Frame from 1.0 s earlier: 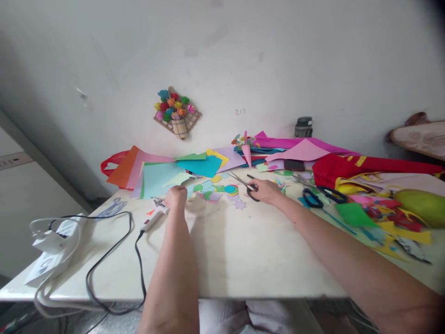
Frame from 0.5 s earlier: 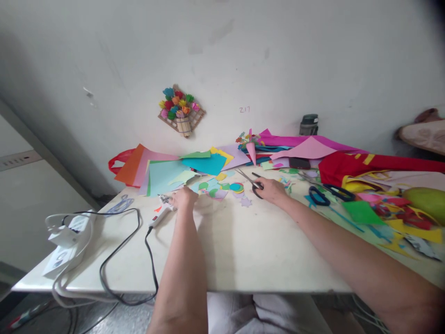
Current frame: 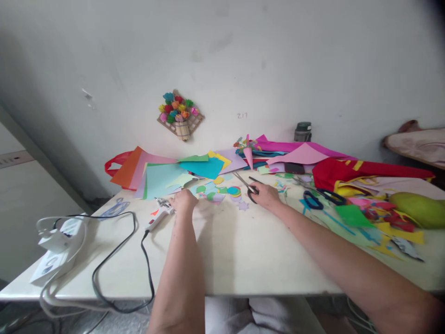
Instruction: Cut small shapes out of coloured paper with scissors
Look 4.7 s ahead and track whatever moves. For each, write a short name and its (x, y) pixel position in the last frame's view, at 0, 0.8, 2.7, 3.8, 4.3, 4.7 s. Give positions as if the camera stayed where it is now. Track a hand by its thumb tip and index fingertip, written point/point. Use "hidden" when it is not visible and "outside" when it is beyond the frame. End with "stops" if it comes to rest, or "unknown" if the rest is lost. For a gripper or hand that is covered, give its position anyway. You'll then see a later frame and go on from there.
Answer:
pale yellow paper piece: hidden hidden hidden (227, 185) (234, 190) (235, 191)
right hand: (250, 193)/(249, 186) (248, 192)/(248, 186) (250, 193)/(249, 186) (239, 179)/(242, 182) (239, 189)/(242, 182) (241, 191)/(241, 182)

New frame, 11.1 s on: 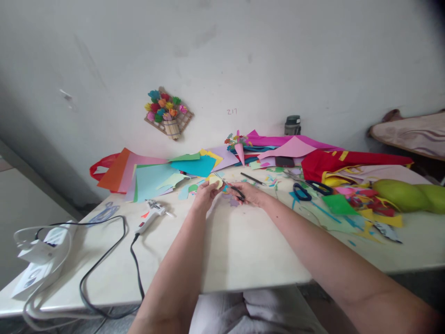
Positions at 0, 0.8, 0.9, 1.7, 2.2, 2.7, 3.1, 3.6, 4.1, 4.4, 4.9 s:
black-handled scissors: (233, 188) (236, 180) (238, 180) (232, 185) stops
pale yellow paper piece: (216, 183) (228, 189) (228, 189) (216, 179) stops
left hand: (219, 182)/(220, 180) (234, 192)/(229, 194) (232, 190)/(226, 192) (218, 179)/(217, 179) stops
right hand: (226, 191)/(228, 194) (232, 187)/(232, 177) (232, 186)/(232, 177) (226, 186)/(230, 192) stops

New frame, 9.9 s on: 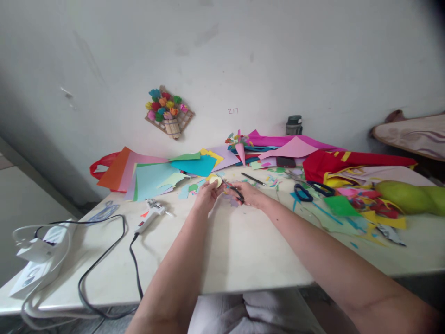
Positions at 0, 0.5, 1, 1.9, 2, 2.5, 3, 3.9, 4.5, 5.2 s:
black-handled scissors: (232, 187) (233, 186) (248, 179) (242, 179) (241, 181) (236, 185) (235, 186) (236, 187) (250, 179) (249, 180)
pale yellow paper piece: (216, 182) (216, 180) (226, 184) (227, 184) (224, 184) (221, 183) (221, 184) (221, 185) (224, 185) (226, 187)
left hand: (219, 180)/(219, 179) (220, 181)/(221, 179) (231, 186)/(231, 186) (231, 184)/(228, 188) (229, 183)/(227, 186) (225, 181)/(224, 181) (224, 182)/(224, 181) (224, 182)/(224, 182) (223, 181)/(221, 185) (223, 184)/(221, 188)
right hand: (224, 192)/(227, 192) (225, 188)/(231, 190) (245, 167)/(245, 181) (234, 185)/(237, 181) (233, 187)/(237, 185) (232, 186)/(238, 192) (231, 190)/(237, 193) (232, 192)/(236, 192) (244, 170)/(246, 179) (239, 175)/(245, 182)

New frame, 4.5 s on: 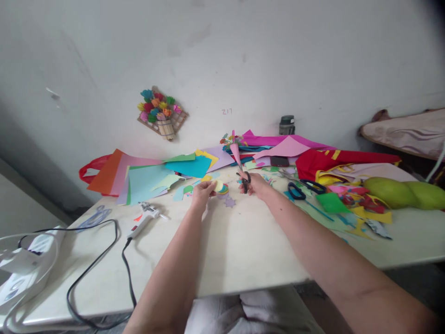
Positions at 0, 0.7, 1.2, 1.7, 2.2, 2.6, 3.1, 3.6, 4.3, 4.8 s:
small pink paper piece: hidden hidden hidden hidden hidden hidden (201, 200) (202, 199) (197, 192) (197, 181)
left hand: (218, 182)/(216, 186) (218, 185)/(216, 189) (217, 186)/(217, 190) (180, 191)/(179, 190) (195, 196)/(191, 196) (203, 199)/(198, 193) (202, 195)/(198, 195) (207, 198)/(201, 198) (198, 189)/(194, 191) (194, 179)/(194, 183)
right hand: (238, 170)/(240, 179) (234, 175)/(239, 182) (233, 177)/(239, 183) (232, 179)/(238, 184) (231, 182)/(237, 186) (229, 182)/(236, 186) (229, 183)/(236, 186) (229, 183)/(236, 186) (229, 183)/(235, 186) (228, 182)/(232, 184)

